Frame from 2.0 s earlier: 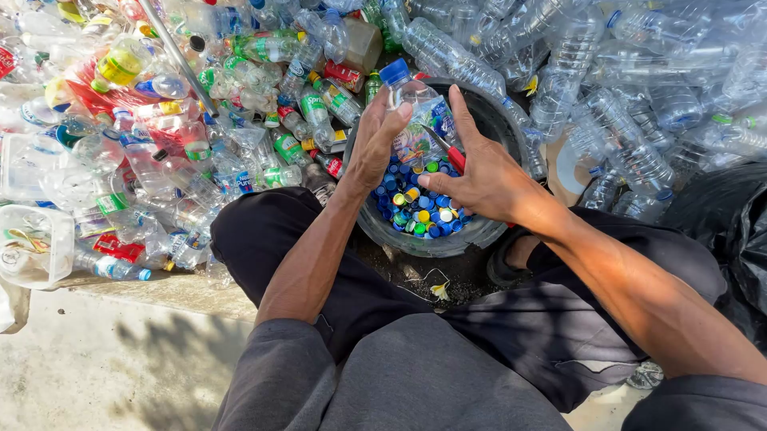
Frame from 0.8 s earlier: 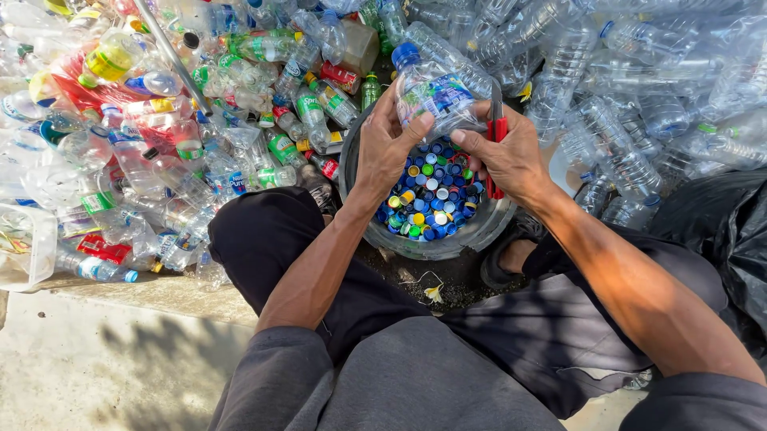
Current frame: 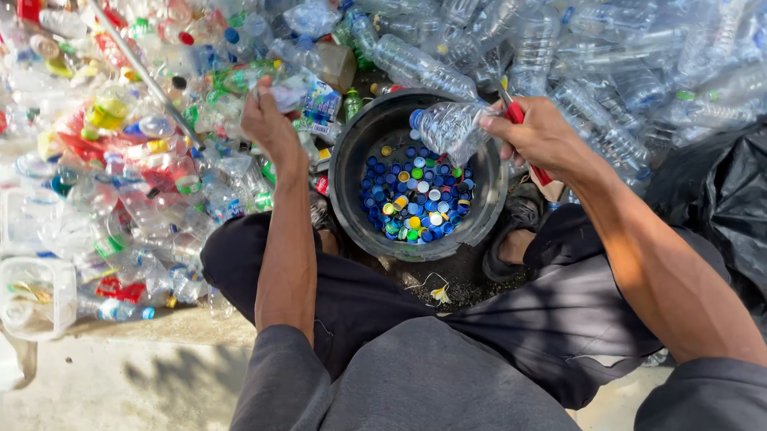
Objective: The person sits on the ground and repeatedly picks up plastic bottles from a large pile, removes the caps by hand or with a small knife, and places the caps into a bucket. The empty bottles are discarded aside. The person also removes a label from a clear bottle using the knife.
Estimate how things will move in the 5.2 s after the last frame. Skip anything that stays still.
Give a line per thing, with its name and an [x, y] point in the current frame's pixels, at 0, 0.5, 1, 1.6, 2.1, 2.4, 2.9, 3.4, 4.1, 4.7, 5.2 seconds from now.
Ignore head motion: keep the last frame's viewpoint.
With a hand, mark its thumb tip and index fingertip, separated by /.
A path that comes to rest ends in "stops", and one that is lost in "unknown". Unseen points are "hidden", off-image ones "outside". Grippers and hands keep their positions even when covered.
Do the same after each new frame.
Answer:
red utility knife: [519, 126] [480, 67] [455, 29] [610, 120] [467, 153] [437, 189] [502, 146] [584, 134] [475, 117] [370, 156] [375, 181]
crumpled clear water bottle: [453, 127] [458, 79] [436, 57] [524, 98] [408, 145] [396, 178] [462, 163] hidden hidden hidden hidden
blue printed bottle label: [309, 98] outside outside hidden hidden hidden hidden hidden hidden hidden hidden
blue bottle cap: [416, 120] hidden hidden [486, 74] [371, 135] [367, 164] hidden hidden hidden hidden hidden
clear Sprite bottle: [307, 131] [307, 131] [307, 131] [307, 131] [307, 131] [307, 131] [307, 131] [292, 125] [285, 78] [260, 114] [228, 127]
green Sprite label: [304, 128] [304, 128] [304, 128] [304, 128] [304, 128] [304, 128] [304, 128] [288, 123] [287, 79] [272, 121] [243, 132]
green bottle cap: hidden hidden hidden hidden hidden hidden hidden [277, 115] [268, 61] [267, 56] [232, 71]
left hand: [268, 89]/[273, 79] outside outside [479, 58]/[493, 52] [368, 102]/[375, 132] [375, 135]/[365, 161] [376, 178]/[366, 200] [306, 149]/[303, 152] [304, 98]/[296, 80] [303, 93]/[312, 78] [281, 105]/[278, 76]
right hand: [482, 127]/[485, 130] [520, 97]/[517, 100] [596, 86]/[591, 93] [582, 97]/[570, 101] [439, 148]/[447, 159] [428, 180]/[426, 178] [487, 158]/[492, 161] [585, 75]/[574, 67] [443, 119]/[454, 98] [336, 172]/[364, 106] [343, 199]/[361, 137]

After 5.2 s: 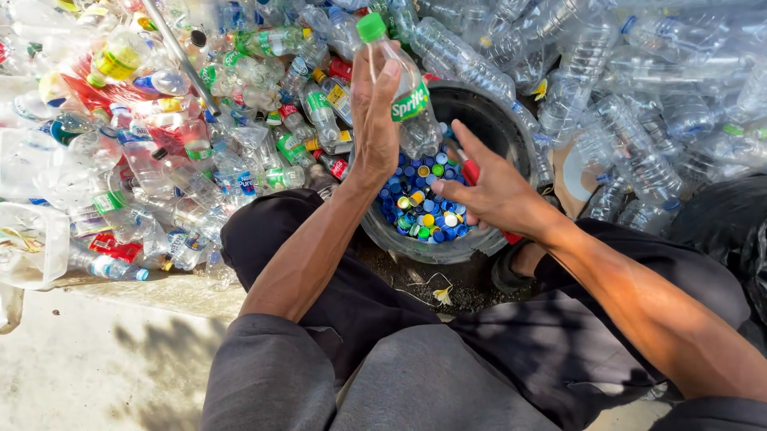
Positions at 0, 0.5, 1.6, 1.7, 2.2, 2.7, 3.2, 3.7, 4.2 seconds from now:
red utility knife: [472, 172] [488, 133] [513, 128] [511, 127] [511, 125] [622, 83] [657, 15] [686, 2] [692, 132]
clear Sprite bottle: [404, 93] [428, 77] [466, 117] [478, 125] [491, 124] [618, 45] outside outside [722, 62]
green Sprite label: [409, 102] [433, 88] [453, 115] [461, 123] [468, 118] [389, 69] [660, 164] outside hidden
green bottle cap: [372, 26] [409, 12] hidden hidden hidden outside outside outside hidden
left hand: [394, 75]/[391, 40] [446, 111]/[399, 61] [425, 92]/[426, 102] [451, 114]/[448, 115] [446, 124]/[449, 118] [356, 52]/[353, 57] outside outside outside
right hand: [437, 189]/[459, 120] [436, 142]/[456, 110] [466, 151]/[480, 115] [466, 155]/[481, 118] [482, 159]/[487, 116] [564, 94]/[605, 50] [619, 21]/[631, 21] [645, 11]/outside [705, 88]/[663, 80]

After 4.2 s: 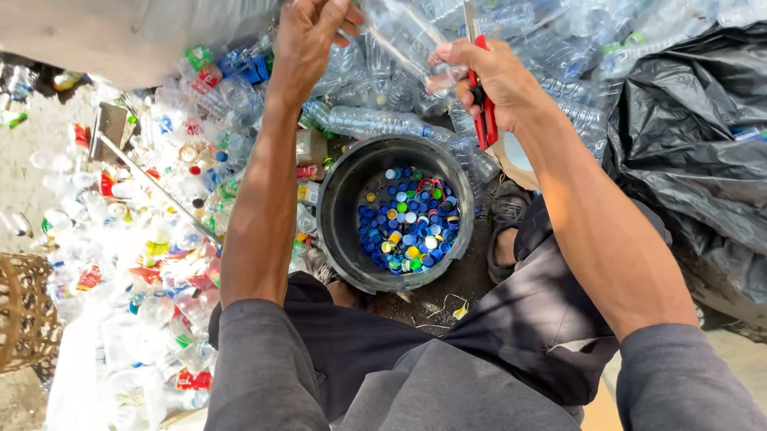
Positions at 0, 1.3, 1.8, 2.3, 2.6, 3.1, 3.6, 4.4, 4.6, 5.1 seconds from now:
red utility knife: [481, 81] [387, 182] [437, 158] [482, 97] [486, 110] [474, 100] [445, 106] [387, 209] [380, 210] [378, 215]
clear Sprite bottle: [405, 42] [362, 193] [399, 181] hidden hidden hidden hidden hidden hidden hidden
beige square plastic container: [309, 146] [309, 146] [309, 146] [309, 146] [309, 146] [295, 158] [256, 145] [273, 181] [282, 178] [283, 179]
left hand: [343, 1]/[360, 10] [328, 199]/[346, 220] [353, 214]/[361, 227] [335, 181]/[331, 180] [326, 169]/[294, 166] [325, 165]/[288, 161] [263, 160]/[260, 138] [304, 183]/[283, 136] [302, 185]/[287, 140] [282, 184]/[294, 146]
right hand: [447, 52]/[436, 61] [385, 190]/[369, 175] [412, 179]/[420, 163] [460, 47]/[451, 50] [457, 72]/[460, 64] [453, 100]/[454, 87] [421, 114]/[424, 103] [392, 211]/[352, 184] [387, 204]/[340, 183] [365, 198]/[338, 185]

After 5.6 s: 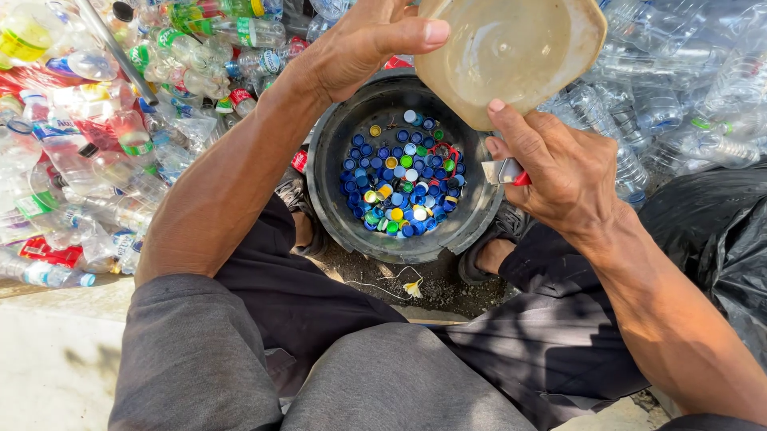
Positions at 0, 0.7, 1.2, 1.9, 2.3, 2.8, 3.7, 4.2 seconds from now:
red utility knife: [513, 174] [514, 163] [512, 155] [506, 151] [504, 154] [508, 161] [524, 149] [530, 148]
beige square plastic container: [509, 50] [507, 48] [502, 46] [496, 55] [496, 57] [496, 60] outside hidden
left hand: [436, 47]/[467, 0] [442, 61]/[465, 11] [441, 59]/outside [437, 63]/outside [437, 69]/outside [432, 68]/outside outside [346, 46]/[334, 38]
right hand: [496, 133]/[496, 102] [499, 137]/[499, 105] [504, 131]/[500, 97] [505, 143]/[492, 87] [503, 148]/[489, 97] [500, 146]/[495, 105] [517, 155]/[518, 112] [526, 152]/[524, 117]

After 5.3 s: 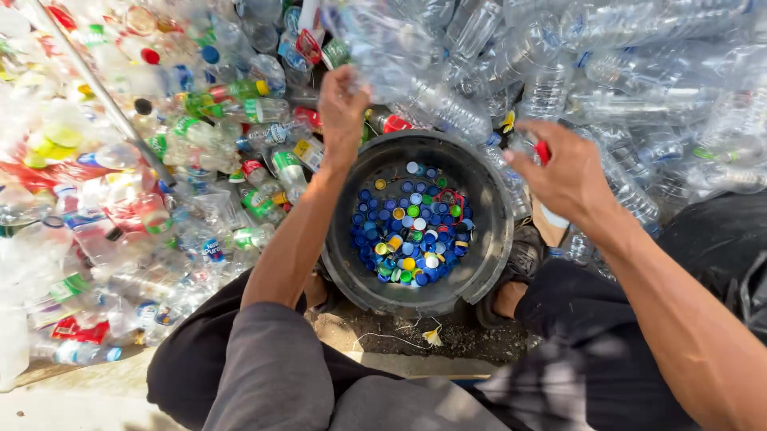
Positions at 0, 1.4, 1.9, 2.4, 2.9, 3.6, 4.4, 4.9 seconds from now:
red utility knife: [543, 152] [446, 215] [433, 220] [497, 221] [484, 207] [547, 204] [593, 117] [683, 150]
large crumpled clear bottle: [378, 48] [392, 193] [375, 179] [357, 176] [396, 154] [454, 206] [564, 118] [633, 106]
colorful printed bottle label: hidden [403, 217] [381, 199] [355, 180] [397, 160] [333, 96] hidden hidden
blue bottle cap: [332, 17] [354, 143] [357, 139] [263, 125] [336, 93] [392, 180] [581, 65] [631, 40]
left hand: [368, 91]/[355, 70] [381, 228]/[380, 155] [390, 204]/[355, 147] [311, 177]/[314, 133] [405, 180]/[355, 133] [232, 96]/[238, 101] outside outside
right hand: [509, 153]/[517, 122] [416, 254]/[451, 140] [419, 248]/[435, 154] [449, 228]/[460, 168] [436, 212]/[447, 193] [501, 228]/[517, 227] [574, 140]/[573, 140] [653, 143]/[653, 133]

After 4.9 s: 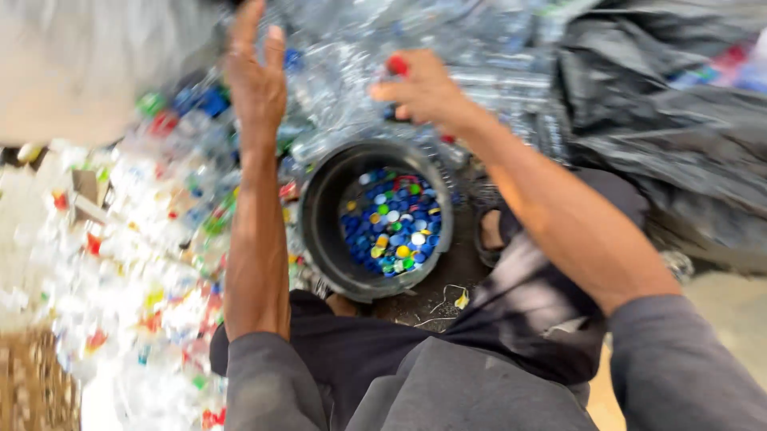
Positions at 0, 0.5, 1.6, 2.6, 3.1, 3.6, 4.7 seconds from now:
red utility knife: [405, 78] [368, 159] [427, 141] [338, 220] [327, 225] [301, 254] [288, 269]
large crumpled clear bottle: [342, 81] [303, 184] hidden hidden hidden hidden hidden
blue bottle cap: [291, 59] [252, 187] hidden hidden hidden hidden hidden
green-capped Sprite bottle: hidden hidden [285, 254] [317, 230] [283, 235] [229, 250] [223, 262]
left hand: [275, 33]/[262, 6] [245, 178]/[261, 175] [299, 259]/[289, 272] [288, 245]/[303, 252] [257, 247]/[262, 248] [183, 247]/[187, 237] [181, 257]/[186, 234]
right hand: [373, 91]/[382, 82] [337, 180]/[345, 163] [386, 101]/[383, 97] [327, 235]/[329, 221] [314, 240]/[316, 226] [275, 276]/[270, 227] [282, 296]/[264, 233]

